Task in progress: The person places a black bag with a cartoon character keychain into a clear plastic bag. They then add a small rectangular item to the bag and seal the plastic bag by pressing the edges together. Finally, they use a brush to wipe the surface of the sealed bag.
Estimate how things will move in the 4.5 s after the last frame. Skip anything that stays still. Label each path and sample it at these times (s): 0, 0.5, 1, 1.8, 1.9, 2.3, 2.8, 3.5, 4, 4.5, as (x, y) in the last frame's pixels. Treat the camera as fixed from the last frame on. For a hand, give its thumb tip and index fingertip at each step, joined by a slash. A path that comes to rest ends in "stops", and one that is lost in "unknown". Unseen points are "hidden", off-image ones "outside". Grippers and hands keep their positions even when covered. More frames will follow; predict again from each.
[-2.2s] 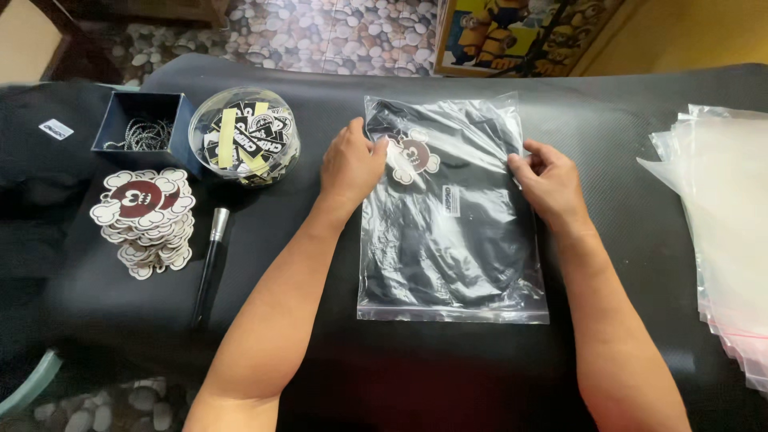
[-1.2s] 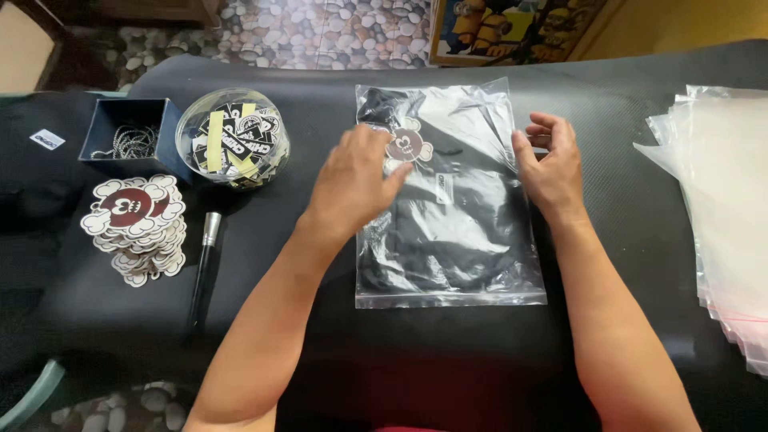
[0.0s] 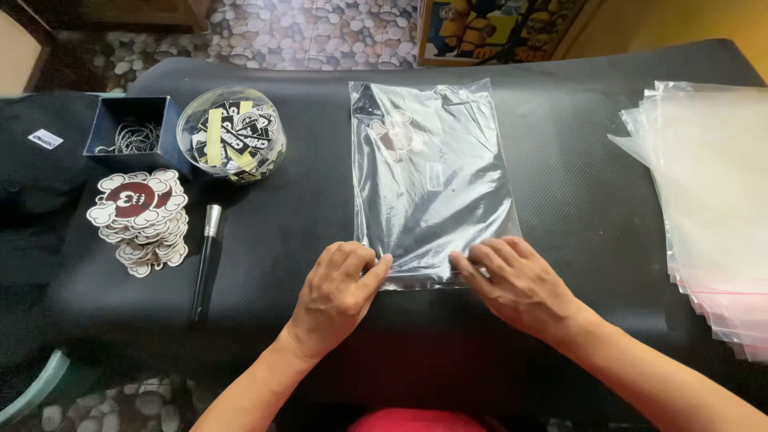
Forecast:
clear zip bag with black fabric item and tag: (432, 184) (431, 185) (430, 188) (425, 183) (424, 185) (419, 188) (419, 185) (410, 186) (411, 181) (432, 180)
small rectangular logo sticker: hidden hidden hidden hidden hidden hidden hidden (222, 100) (414, 257) hidden
left hand: (385, 269)/(387, 263) (373, 276)/(381, 274) (366, 300)/(370, 280) (358, 296)/(375, 279) (361, 292)/(374, 281) (371, 292)/(371, 289) (371, 294)/(371, 286) (364, 287)/(363, 283) (402, 260)/(398, 257) (418, 246)/(415, 238)
right hand: (472, 275)/(455, 257) (510, 269)/(492, 260) (500, 299)/(489, 275) (437, 296)/(425, 270) (423, 304)/(427, 270) (315, 172)/(320, 168) (244, 138)/(205, 132) (235, 96)/(228, 93) (445, 276)/(431, 274) (421, 258)/(421, 230)

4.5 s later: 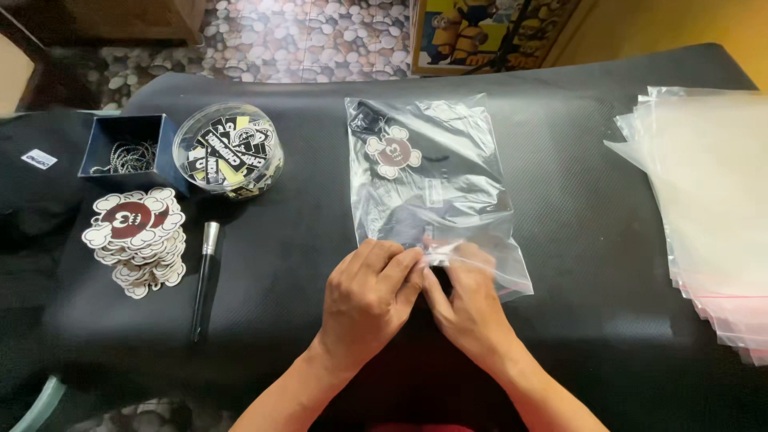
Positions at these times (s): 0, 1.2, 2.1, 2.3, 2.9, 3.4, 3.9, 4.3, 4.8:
left hand: (420, 261)/(417, 252) (364, 303)/(373, 296) (354, 302)/(351, 319) (357, 299)/(354, 322) (358, 298)/(350, 321) (360, 300)/(351, 324) (355, 304)/(353, 320) (355, 300)/(353, 324) (357, 297)/(362, 309)
right hand: (423, 270)/(422, 242) (457, 312)/(467, 289) (510, 269)/(521, 268) (538, 273)/(534, 297) (419, 304)/(433, 258) (411, 286)/(416, 252) (424, 287)/(397, 277) (430, 297)/(400, 289) (455, 283)/(449, 257)

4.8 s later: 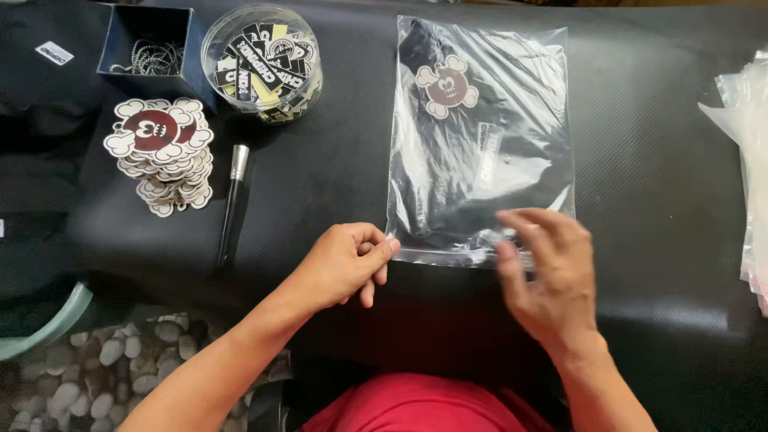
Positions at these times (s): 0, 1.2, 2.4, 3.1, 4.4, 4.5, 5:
left hand: (393, 245)/(395, 258) (388, 246)/(387, 264) (382, 247)/(386, 264) (390, 251)/(385, 270) stops
right hand: (504, 245)/(501, 216) (571, 256)/(569, 276) (574, 256)/(575, 277) (568, 261)/(572, 280) (579, 261)/(577, 278) stops

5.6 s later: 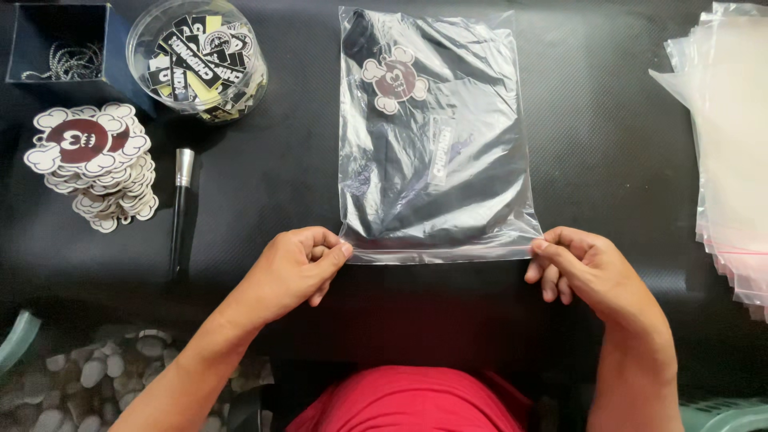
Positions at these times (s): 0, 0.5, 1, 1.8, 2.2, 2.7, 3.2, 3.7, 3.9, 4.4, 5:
left hand: (350, 249)/(343, 264) (352, 249)/(346, 264) (356, 250)/(346, 267) (347, 251)/(351, 262) (325, 255)/(325, 238) (350, 257)/(361, 254) (340, 249)/(355, 248) (346, 238)/(360, 240) (337, 263)/(320, 235) (351, 235)/(364, 255) (345, 246)/(349, 262)
right hand: (535, 243)/(533, 260) (527, 242)/(532, 252) (532, 238)/(532, 254) (375, 260)/(368, 257) (371, 255)/(376, 261) (380, 254)/(379, 252) (396, 240)/(394, 238) (406, 240)/(399, 239) (409, 230)/(399, 238) (409, 240)/(402, 242) (388, 250)/(380, 249)

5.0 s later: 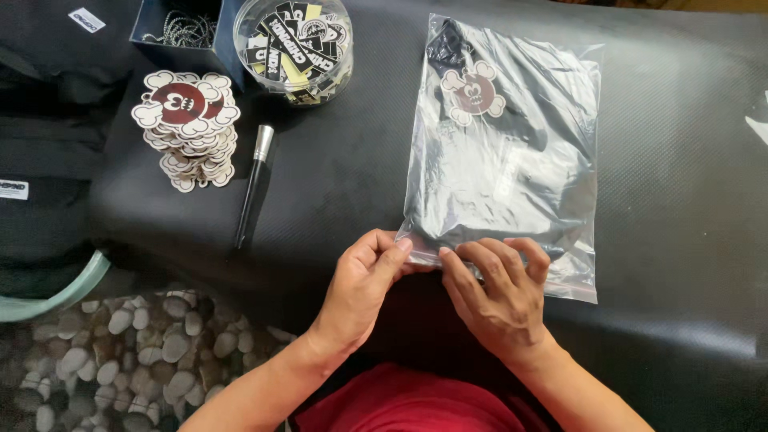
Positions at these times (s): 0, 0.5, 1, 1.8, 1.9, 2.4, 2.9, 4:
left hand: (407, 244)/(408, 260) (396, 248)/(391, 257) (390, 253)/(389, 241) (375, 246)/(387, 220) (376, 246)/(370, 250) (384, 251)/(378, 268) stops
right hand: (449, 255)/(443, 253) (442, 264)/(429, 258) (431, 277)/(424, 260) (429, 278)/(411, 255) (430, 280)/(410, 256) (425, 277)/(410, 258) (432, 283)/(408, 264) (425, 285)/(405, 261)

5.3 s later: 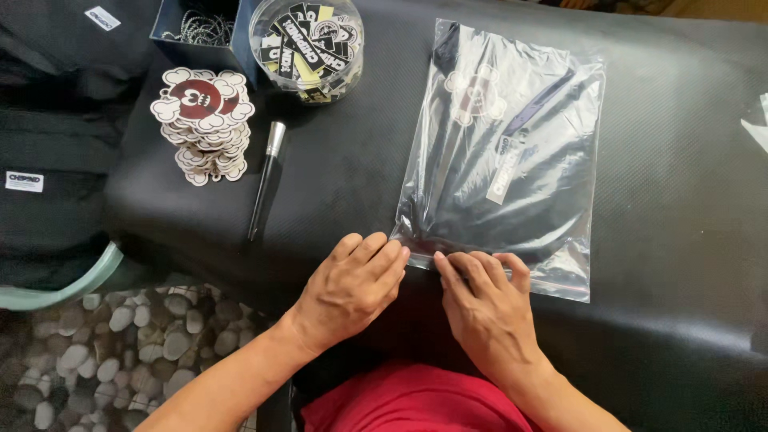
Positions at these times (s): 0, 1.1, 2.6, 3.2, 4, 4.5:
left hand: (403, 271)/(406, 252) (405, 260)/(416, 255) (412, 266)/(419, 256) (425, 270)/(418, 257) (413, 278)/(402, 249) (412, 280)/(410, 253)

